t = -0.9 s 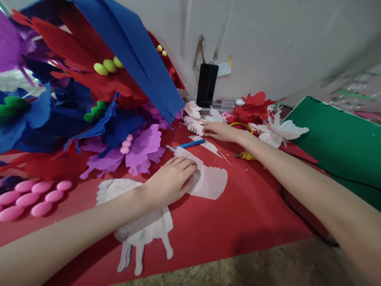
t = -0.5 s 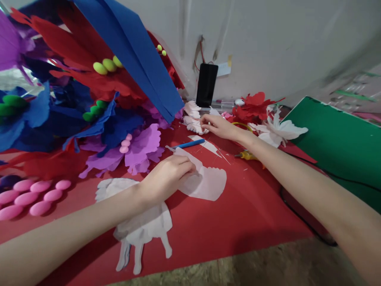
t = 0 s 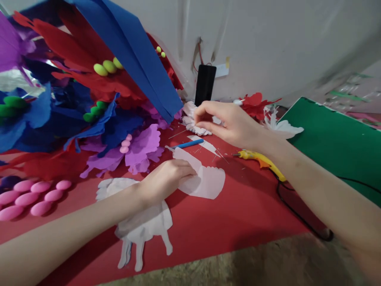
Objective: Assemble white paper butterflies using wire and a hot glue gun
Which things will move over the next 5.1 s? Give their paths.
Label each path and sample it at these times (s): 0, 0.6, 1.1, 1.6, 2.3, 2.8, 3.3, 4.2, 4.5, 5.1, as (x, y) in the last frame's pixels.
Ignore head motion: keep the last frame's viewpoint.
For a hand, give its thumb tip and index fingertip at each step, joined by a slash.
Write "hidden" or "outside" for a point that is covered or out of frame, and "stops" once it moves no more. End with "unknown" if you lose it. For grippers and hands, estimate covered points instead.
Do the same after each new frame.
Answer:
large white paper wing with tail: (209, 183) (201, 196) (205, 208) (205, 210) (210, 219) (220, 219) (219, 194) (210, 201) stops
small white paper wing: (188, 160) (191, 169) (194, 177) (194, 183) (195, 173) (195, 173) (196, 168) (188, 163) stops
left hand: (192, 171)/(196, 178) (182, 167)/(195, 169) (193, 176)/(201, 171) (193, 176)/(195, 175) (183, 170)/(197, 168) (186, 171)/(200, 170) (196, 182)/(195, 192) (188, 193)/(202, 190) (186, 190)/(202, 186) (193, 194)/(202, 188)
right hand: (199, 124)/(196, 127) (218, 204)/(207, 199) (221, 196)/(209, 194) (220, 195)/(212, 191) (214, 204)/(205, 193) (224, 202)/(204, 204) (223, 192)/(211, 184) (215, 188)/(209, 194) (207, 191)/(204, 189) (208, 183)/(205, 187)

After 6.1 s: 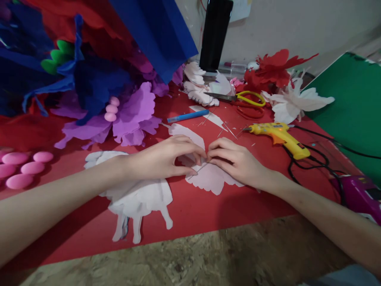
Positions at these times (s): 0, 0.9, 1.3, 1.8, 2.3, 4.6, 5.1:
thin wire: (199, 168) (208, 162) (209, 162) (202, 160) (200, 172) (223, 107) (222, 110)
left hand: (195, 171)/(205, 166) (197, 174)/(202, 179) (197, 173)/(204, 179) (194, 159)/(201, 155) (198, 144)/(202, 154) (213, 120)/(208, 129) (216, 116)/(219, 121)
right hand: (211, 159)/(206, 162) (223, 148)/(223, 153) (224, 149)/(224, 153) (228, 153)/(225, 158) (225, 153)/(218, 157) unknown

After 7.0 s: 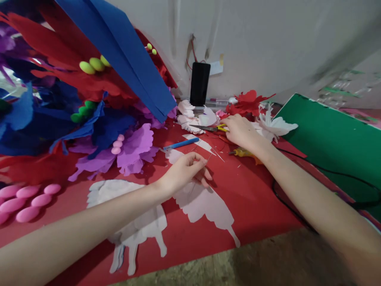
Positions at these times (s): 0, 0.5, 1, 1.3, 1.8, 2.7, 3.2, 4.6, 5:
large white paper wing with tail: (205, 205) (210, 203) (213, 204) (210, 204) (216, 195) (216, 195) (200, 198) (206, 197) (206, 199)
small white paper wing: (176, 157) (176, 157) (176, 157) (176, 157) (181, 167) (172, 140) stops
thin wire: (205, 163) (193, 155) (190, 164) (203, 191) (190, 221) (189, 222) (181, 197) (194, 202) (193, 195)
left hand: (205, 161)/(204, 167) (193, 155)/(193, 159) (191, 155)/(192, 157) (208, 175)/(206, 182) (207, 191)/(206, 200) (208, 189)/(206, 198) (196, 172)/(194, 175) (201, 226)/(199, 178) (198, 210)/(200, 176)

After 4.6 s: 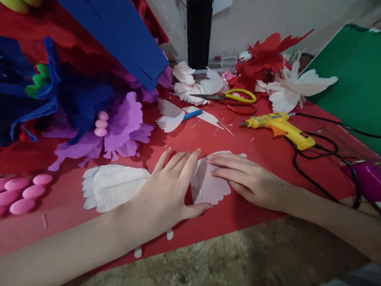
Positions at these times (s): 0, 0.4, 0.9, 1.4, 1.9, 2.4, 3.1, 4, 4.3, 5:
left hand: (208, 206)/(203, 156) (204, 193)/(204, 155) (189, 209)/(203, 153) (203, 209)/(208, 149) (207, 214)/(206, 152) (202, 203)/(204, 154) (209, 209)/(208, 160) (207, 206)/(210, 158) (208, 207)/(207, 159) (198, 183)/(205, 156)
right hand: (229, 177)/(210, 175) (230, 177)/(210, 174) (225, 198)/(206, 193) (224, 198)/(205, 192) (224, 198)/(207, 192) (225, 197)/(207, 191) (226, 197)/(206, 188) (224, 193)/(207, 184) stops

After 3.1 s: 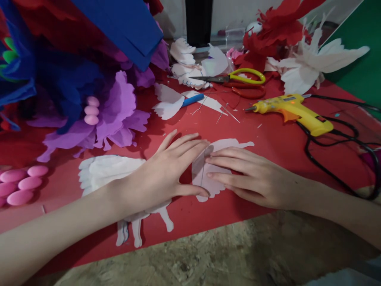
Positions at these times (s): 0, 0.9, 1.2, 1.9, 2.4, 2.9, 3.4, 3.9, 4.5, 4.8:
yellow hot glue gun: (292, 110) (292, 110) (292, 110) (292, 110) (292, 110) (292, 110) (292, 110) (289, 109) (327, 71) (308, 88)
left hand: (211, 199)/(210, 149) (208, 196)/(212, 146) (209, 198)/(208, 147) (199, 173)/(207, 144) (199, 174)/(207, 145) (205, 201)/(206, 153) (207, 201)/(207, 152) (206, 199)/(207, 150) (206, 201)/(207, 151) (207, 202)/(204, 143)
right hand: (228, 187)/(208, 179) (226, 184)/(209, 174) (227, 184)/(210, 174) (226, 184)/(207, 176) (226, 186)/(206, 178) (226, 185)/(206, 177) (234, 178)/(215, 172) (292, 114)/(293, 112) (326, 86)/(329, 85) (279, 128)/(309, 99)

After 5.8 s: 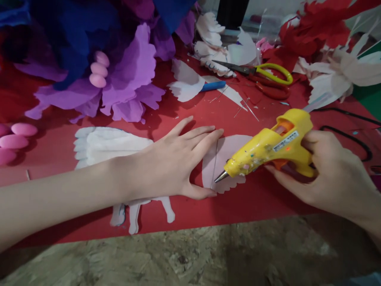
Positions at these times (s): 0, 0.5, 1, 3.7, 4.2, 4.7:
yellow hot glue gun: (275, 145) (272, 147) (278, 137) (275, 143) (275, 142) (280, 137)
right hand: (270, 166)/(282, 143) (267, 166)/(280, 143) (274, 158)/(290, 132) (262, 172)/(292, 138) (261, 172)/(289, 140) (262, 166)/(291, 135)

